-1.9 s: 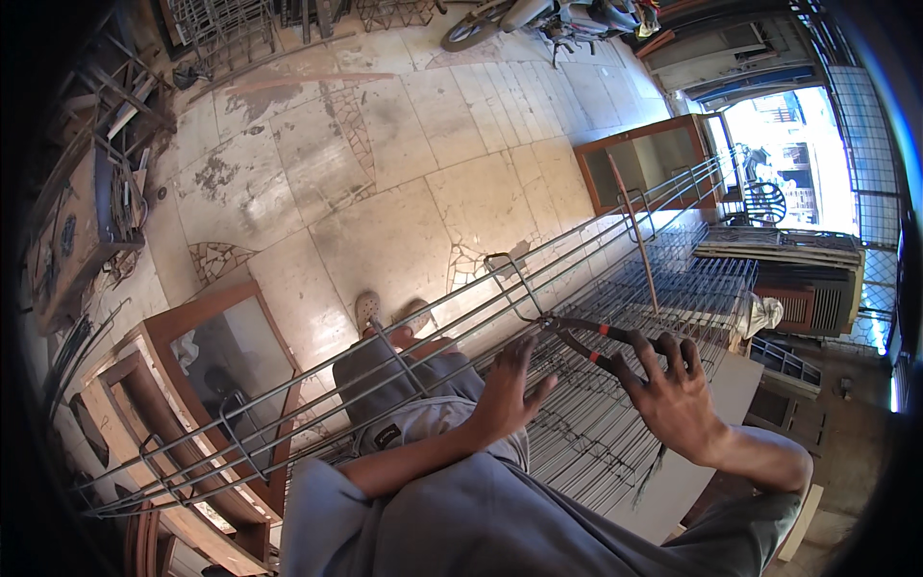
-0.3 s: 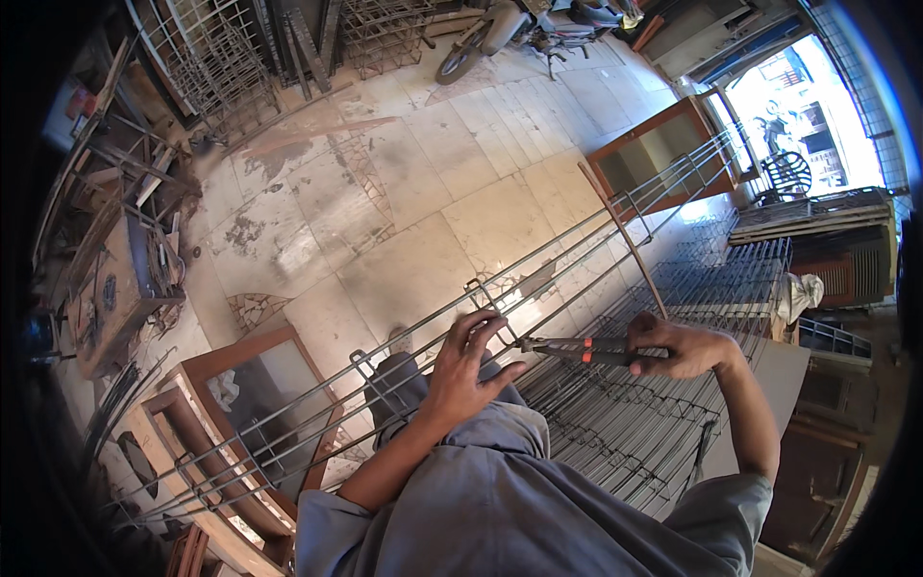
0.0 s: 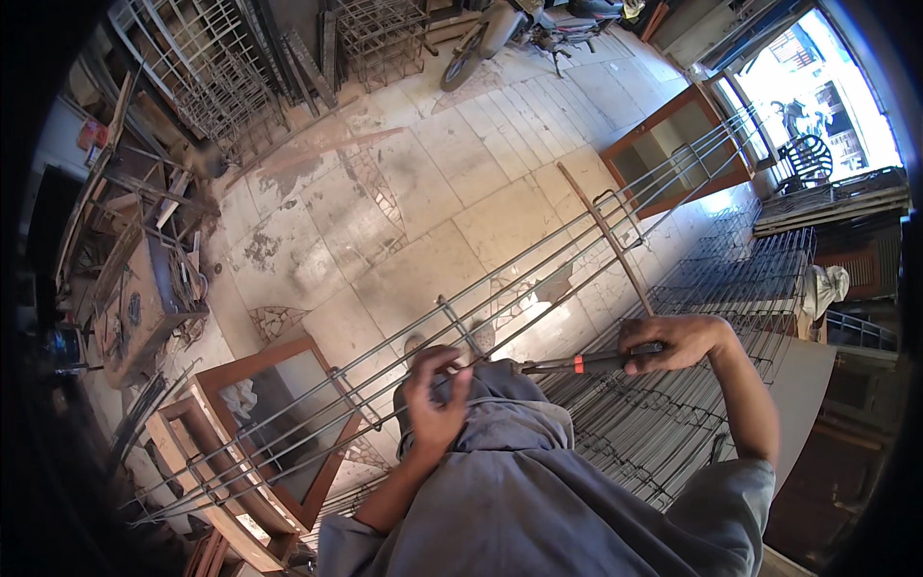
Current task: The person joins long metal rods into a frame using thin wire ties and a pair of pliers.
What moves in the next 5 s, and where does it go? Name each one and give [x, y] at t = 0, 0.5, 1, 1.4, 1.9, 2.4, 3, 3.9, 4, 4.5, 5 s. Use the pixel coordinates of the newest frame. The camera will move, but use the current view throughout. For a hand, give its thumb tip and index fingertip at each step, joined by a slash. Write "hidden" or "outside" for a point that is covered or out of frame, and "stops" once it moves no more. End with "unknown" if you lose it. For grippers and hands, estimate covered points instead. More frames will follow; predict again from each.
pliers with black and orange handles: [577, 364] [528, 373] [431, 440] [457, 405] [464, 394] [465, 395] [475, 443] [577, 310] [577, 325] [553, 342] [550, 342]
thin brown wooden stick: [609, 235] [609, 235] [590, 285] [559, 304] [564, 292] [563, 294] [604, 228] [590, 232] stops
left hand: [472, 372]/[454, 352] [515, 365]/[523, 354] [411, 422]/[415, 414] [473, 382]/[453, 366] [480, 371]/[458, 360] [481, 370]/[461, 359] [440, 443]/[452, 413] [487, 392]/[465, 380] [488, 380]/[468, 368] [508, 361]/[495, 349] [507, 361]/[496, 349]
right hand: [628, 376]/[626, 366] [586, 418]/[586, 377] [616, 288]/[607, 274] [590, 309]/[573, 296] [579, 303]/[563, 291] [581, 307]/[565, 293] [616, 260]/[634, 235] [634, 360]/[607, 336] [636, 356]/[600, 338] [613, 380]/[583, 348] [610, 369]/[584, 347]

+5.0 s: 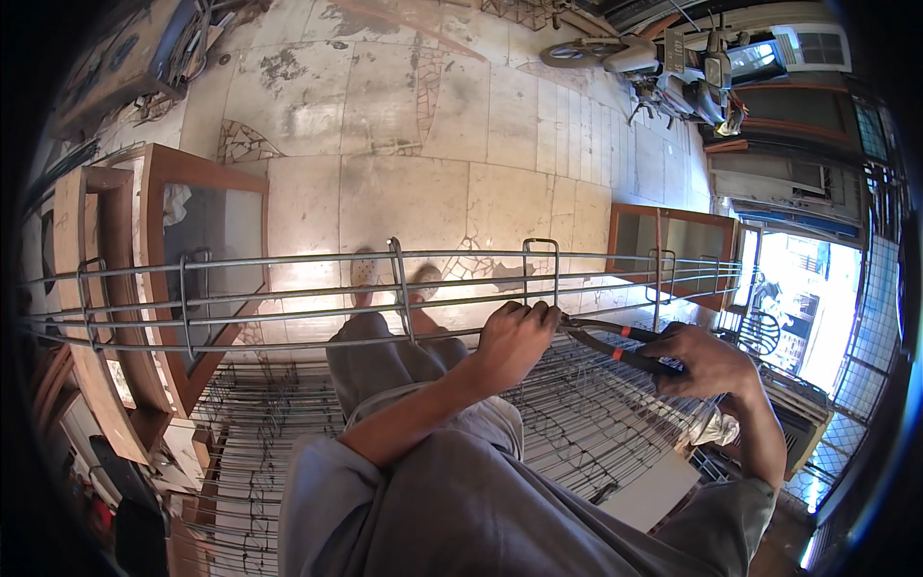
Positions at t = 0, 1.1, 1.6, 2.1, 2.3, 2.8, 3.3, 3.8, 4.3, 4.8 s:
pliers with black and orange handles: [617, 342] [622, 345] [637, 351] [618, 363] [618, 350] [610, 337] [614, 342] [615, 350] [614, 349] [610, 375]
left hand: [544, 334]/[545, 318] [613, 382]/[651, 325] [633, 367]/[645, 321] [528, 341]/[539, 310] [534, 332]/[539, 316] [546, 332]/[533, 324] [545, 333]/[535, 318] [545, 330]/[535, 318] [541, 334]/[533, 329] [606, 382]/[634, 349]
right hand: [663, 388]/[641, 361] [665, 369]/[647, 363] [677, 379]/[668, 339] [637, 403]/[636, 386] [637, 386]/[639, 354] [633, 360]/[634, 332] [646, 374]/[640, 347] [647, 387]/[646, 361] [637, 375]/[642, 367] [643, 385]/[629, 381]

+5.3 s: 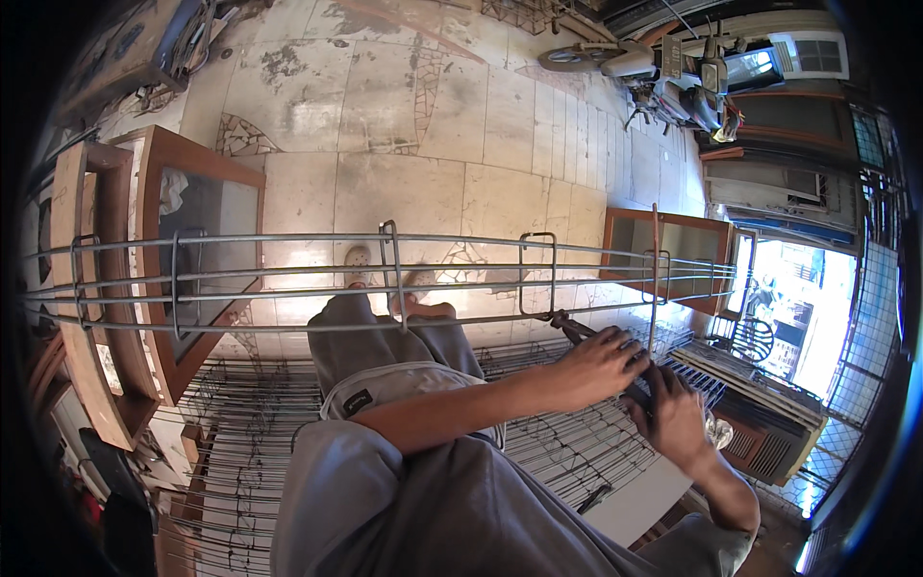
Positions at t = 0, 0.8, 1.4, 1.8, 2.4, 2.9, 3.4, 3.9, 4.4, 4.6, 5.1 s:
pliers with black and orange handles: [613, 361] [616, 366] [614, 356] [610, 361] [612, 361] [616, 378] [604, 371] [601, 380] [583, 380] [579, 367] [605, 310]
left hand: [617, 378]/[645, 348] [619, 388]/[642, 345] [614, 370]/[629, 346] [603, 371]/[629, 340] [602, 375]/[624, 341] [620, 376]/[617, 337] [575, 372]/[604, 354] [595, 411]/[617, 379] [569, 341]/[562, 334] [572, 346]/[563, 345] [532, 320]/[529, 314]
right hand: [634, 398]/[649, 367] [641, 391]/[658, 355] [630, 392]/[640, 372] [638, 383]/[649, 352] [640, 398]/[661, 351] [644, 381]/[622, 409] [599, 419]/[638, 377] [614, 397]/[593, 398] [595, 418]/[567, 403] [566, 417]/[567, 392] [589, 347]/[604, 328]

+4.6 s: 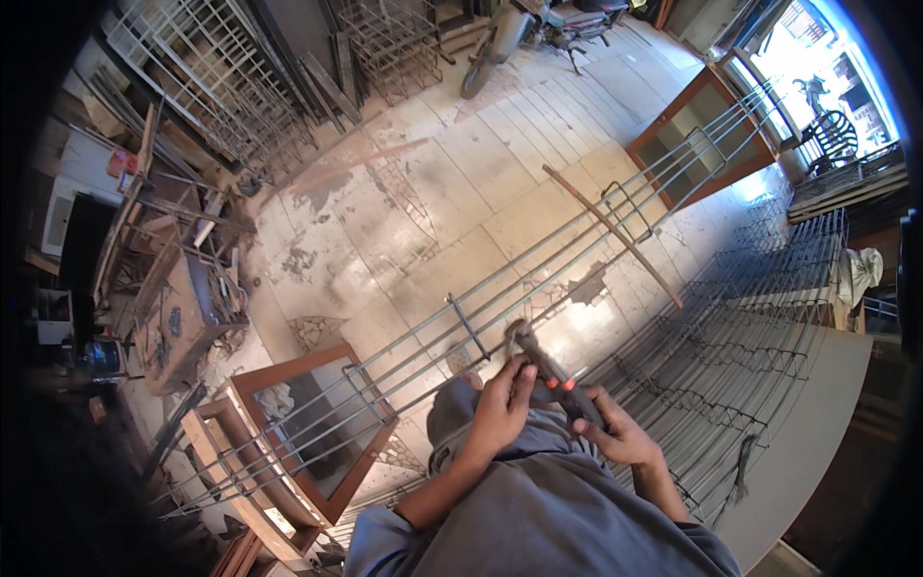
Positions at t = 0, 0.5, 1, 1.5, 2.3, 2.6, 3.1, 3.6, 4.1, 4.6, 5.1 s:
pliers with black and orange handles: [555, 379] [567, 306] [552, 282] [558, 287] stops
thin brown wooden stick: [616, 232] [616, 232] [616, 232] [625, 212] [567, 229] [420, 410] [394, 413] [388, 410] [402, 403] stops
rectangular steel stirrup ring: [366, 392] [366, 392] [366, 392] [368, 393] [320, 432] [303, 457] [304, 427] [302, 425] [312, 428] stops
left hand: [530, 368]/[540, 365] [394, 399]/[420, 387] [406, 431]/[391, 423] [375, 406]/[339, 367] [345, 458]/[300, 415] [329, 464]/[294, 436] [320, 449]/[311, 444] [319, 432]/[309, 431] [312, 441]/[309, 441] stops
right hand: [573, 429]/[569, 404] [579, 346]/[583, 319] [570, 316]/[576, 289] [649, 231]/[649, 213] [594, 258]/[589, 242] [438, 428]/[408, 417] [420, 419]/[397, 412] [420, 414]/[396, 405] stops

